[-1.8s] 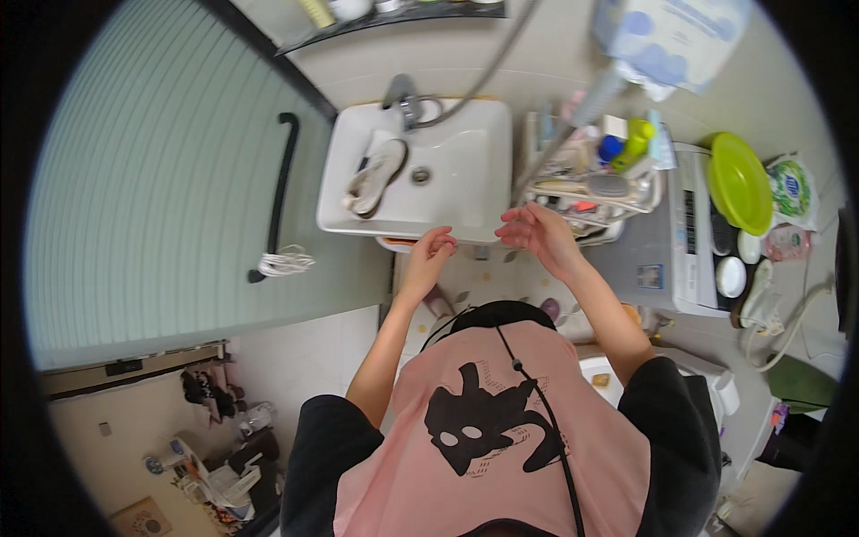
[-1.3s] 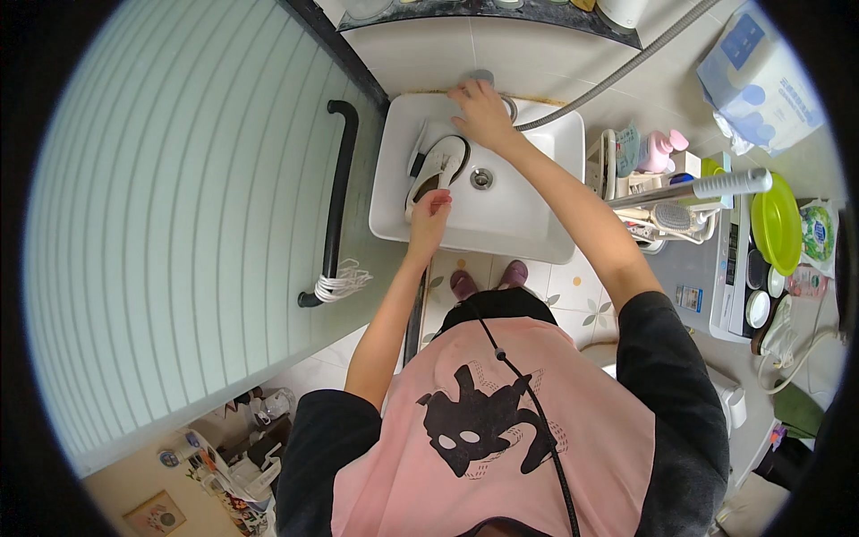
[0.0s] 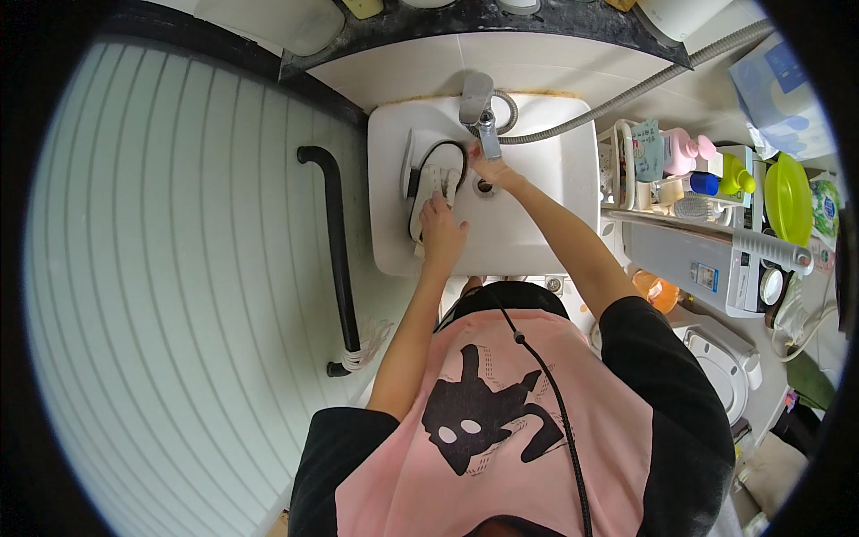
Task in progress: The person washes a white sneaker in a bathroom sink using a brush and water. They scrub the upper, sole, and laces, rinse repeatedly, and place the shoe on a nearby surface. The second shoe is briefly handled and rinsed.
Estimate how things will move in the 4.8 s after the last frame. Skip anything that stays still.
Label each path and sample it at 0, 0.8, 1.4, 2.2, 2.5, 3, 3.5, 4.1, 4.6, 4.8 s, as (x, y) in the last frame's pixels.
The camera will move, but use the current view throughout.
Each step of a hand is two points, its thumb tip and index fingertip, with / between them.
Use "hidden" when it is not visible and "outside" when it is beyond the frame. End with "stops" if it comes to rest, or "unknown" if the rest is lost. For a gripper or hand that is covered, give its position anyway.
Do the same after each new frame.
white shoe with brown sole: (438, 185) (513, 186) (516, 187) (508, 186) (503, 184) (502, 181) (504, 178) (485, 185) (493, 187) (498, 181)
left hand: (450, 211)/(447, 200) (488, 177)/(490, 174) (503, 173)/(507, 171) (455, 155)/(453, 154) (441, 154)/(440, 152) (477, 182)/(479, 176) (509, 153)/(503, 165) (462, 167)/(468, 168) (503, 154)/(502, 165) (505, 147)/(494, 152)
right hand: (469, 151)/(472, 150) (548, 181)/(539, 174) (563, 213)/(555, 208) (501, 232)/(483, 211) (518, 228)/(505, 213) (535, 206)/(525, 200) (551, 209)/(542, 204) (476, 155)/(476, 163) (506, 156)/(509, 164) (524, 161)/(526, 167)

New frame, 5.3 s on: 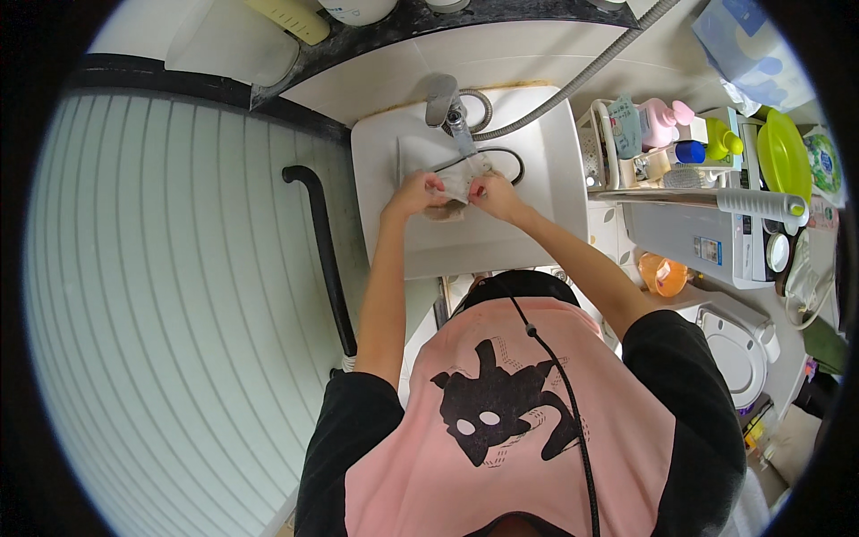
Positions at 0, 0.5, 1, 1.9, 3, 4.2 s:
white shoe with brown sole: (466, 179) (471, 174) (467, 179) (498, 185) (489, 180) (481, 181)
left hand: (440, 194)/(437, 188) (426, 169)/(419, 173) (425, 167)/(420, 170) (473, 184)/(473, 173) (449, 168)/(446, 167) (463, 176)/(459, 159)
right hand: (471, 200)/(473, 197) (439, 202)/(437, 192) (504, 163)/(506, 167) (561, 174)/(560, 174) (462, 201)/(462, 174) (475, 192)/(466, 175)

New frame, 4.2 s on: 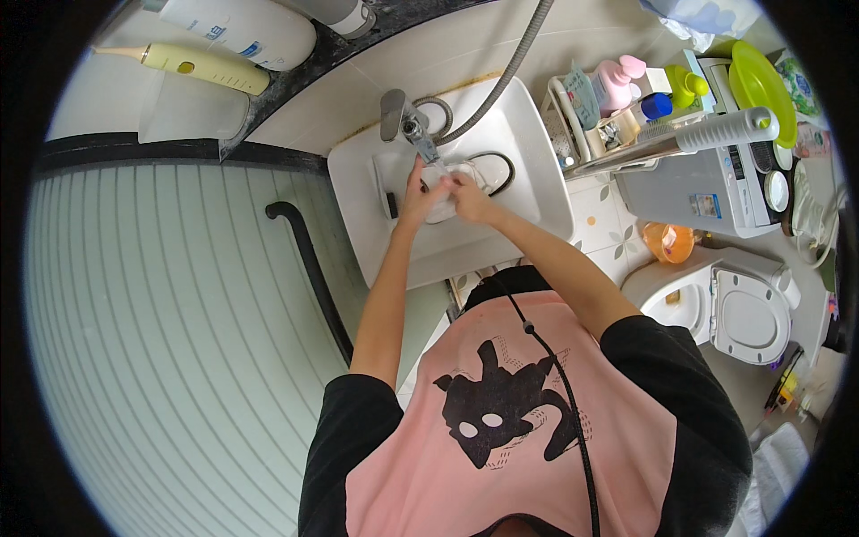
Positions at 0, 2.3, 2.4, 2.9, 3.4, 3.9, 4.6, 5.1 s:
white shoe with brown sole: (459, 183) (403, 188) (403, 188) (448, 208) (412, 216) (417, 223) (467, 170) (469, 165)
left hand: (440, 182)/(434, 166) (416, 200)/(399, 194) (415, 200)/(397, 195) (442, 221)/(433, 213) (405, 228)/(396, 224) (408, 235)/(401, 232) (457, 192)/(459, 178) (454, 169)/(452, 167)
right hand: (456, 195)/(443, 180) (532, 196)/(520, 195) (531, 197)/(520, 196) (517, 196)/(507, 196) (469, 206)/(464, 206) (463, 202)/(455, 197) (515, 187)/(505, 184) (491, 176)/(483, 175)

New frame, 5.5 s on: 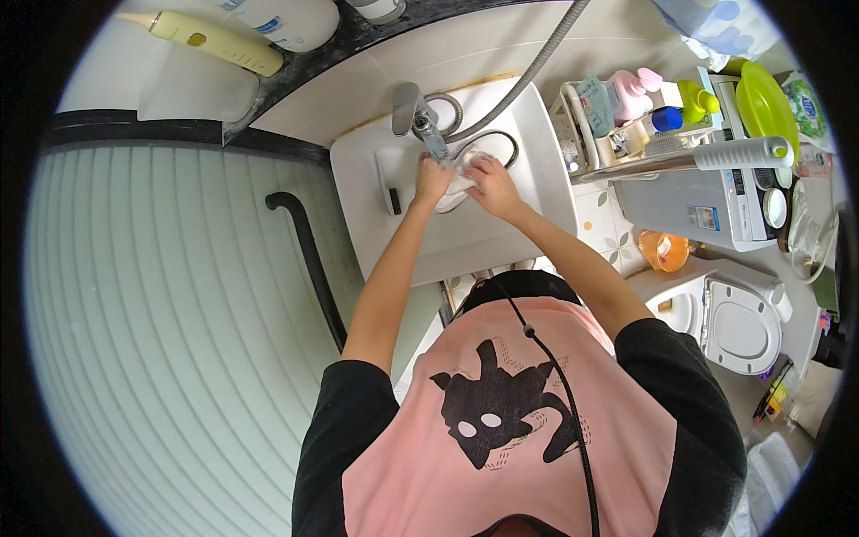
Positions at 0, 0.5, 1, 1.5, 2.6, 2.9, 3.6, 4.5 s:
white shoe with brown sole: (470, 166) (447, 188) (447, 193) (462, 187) (449, 196) (462, 193) (456, 190) (461, 183)
white scrub brush with dark bristles: (387, 185) (387, 185) (387, 185) (387, 185) (433, 185) (472, 176) (444, 165) (462, 115)
left hand: (449, 164)/(443, 158) (425, 179)/(422, 173) (425, 189)/(423, 182) (458, 150)/(448, 153) (437, 203)/(432, 195) (468, 186)/(467, 164) (433, 167)/(429, 164) (436, 153)/(440, 155)
right hand: (475, 194)/(467, 166) (444, 173)/(449, 176) (438, 163)/(446, 167) (485, 181)/(483, 173) (468, 186)/(454, 159) (496, 186)/(496, 166) (458, 196)/(463, 188) (489, 145)/(492, 122)

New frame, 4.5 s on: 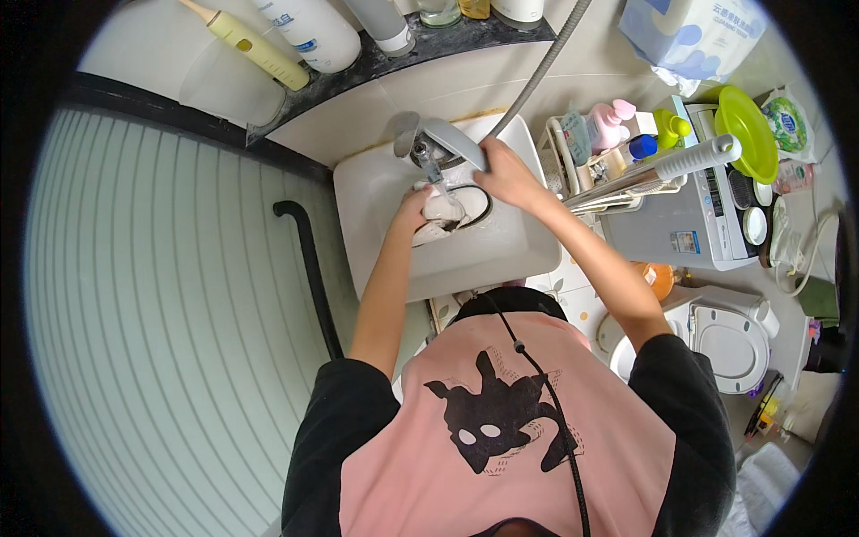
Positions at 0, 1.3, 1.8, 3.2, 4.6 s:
white shoe with brown sole: (452, 211) (454, 239) (453, 234) (457, 217) (454, 232)
white scrub brush with dark bristles: (455, 144) (505, 205) (498, 204) (499, 233) (501, 223)
left hand: (430, 181)/(434, 184) (438, 230)/(434, 228) (430, 246)/(415, 233) (437, 254)/(412, 225) (429, 237)/(426, 221)
right hand: (478, 171)/(482, 151) (508, 222)/(519, 208) (500, 221)/(508, 212) (483, 229)/(481, 220) (480, 233)/(481, 229)

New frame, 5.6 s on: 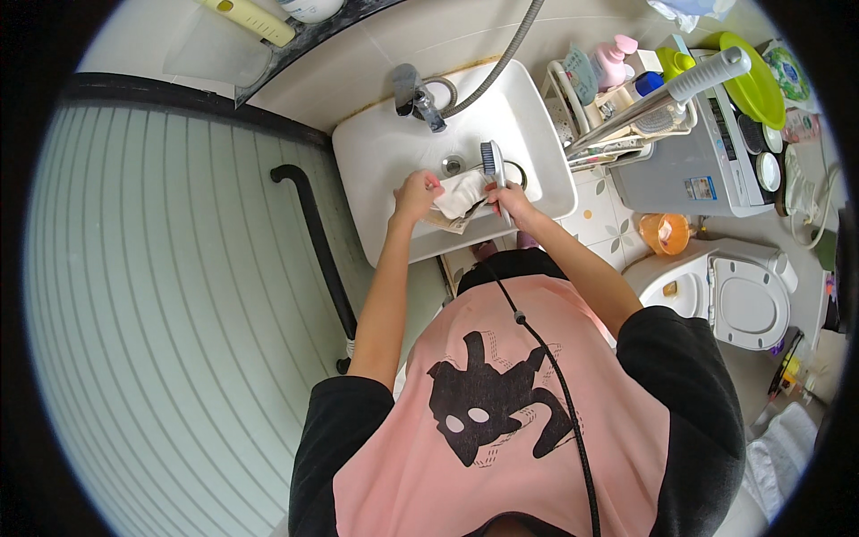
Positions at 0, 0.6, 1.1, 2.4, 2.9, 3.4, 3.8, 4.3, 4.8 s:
white shoe with brown sole: (466, 193) (473, 188) (470, 187) (472, 180) (468, 164) (438, 142) (446, 138) (443, 137) (470, 186)
white scrub brush with dark bristles: (495, 173) (515, 147) (513, 149) (536, 184) (526, 165) (545, 131) (541, 112) (540, 113) (544, 174)
left hand: (444, 192)/(436, 189) (444, 186)/(437, 181) (438, 173)/(434, 185) (456, 188)/(440, 163) (449, 185)/(434, 145) (423, 189)/(404, 163) (426, 187)/(416, 160) (422, 186)/(414, 162) (443, 210)/(437, 187)
right hand: (488, 198)/(486, 190) (505, 173)/(508, 166) (499, 173)/(500, 165) (516, 191)/(512, 186) (503, 182)/(511, 171) (517, 163)/(522, 151) (517, 142)/(519, 127) (516, 145)/(520, 128) (520, 188)/(527, 180)

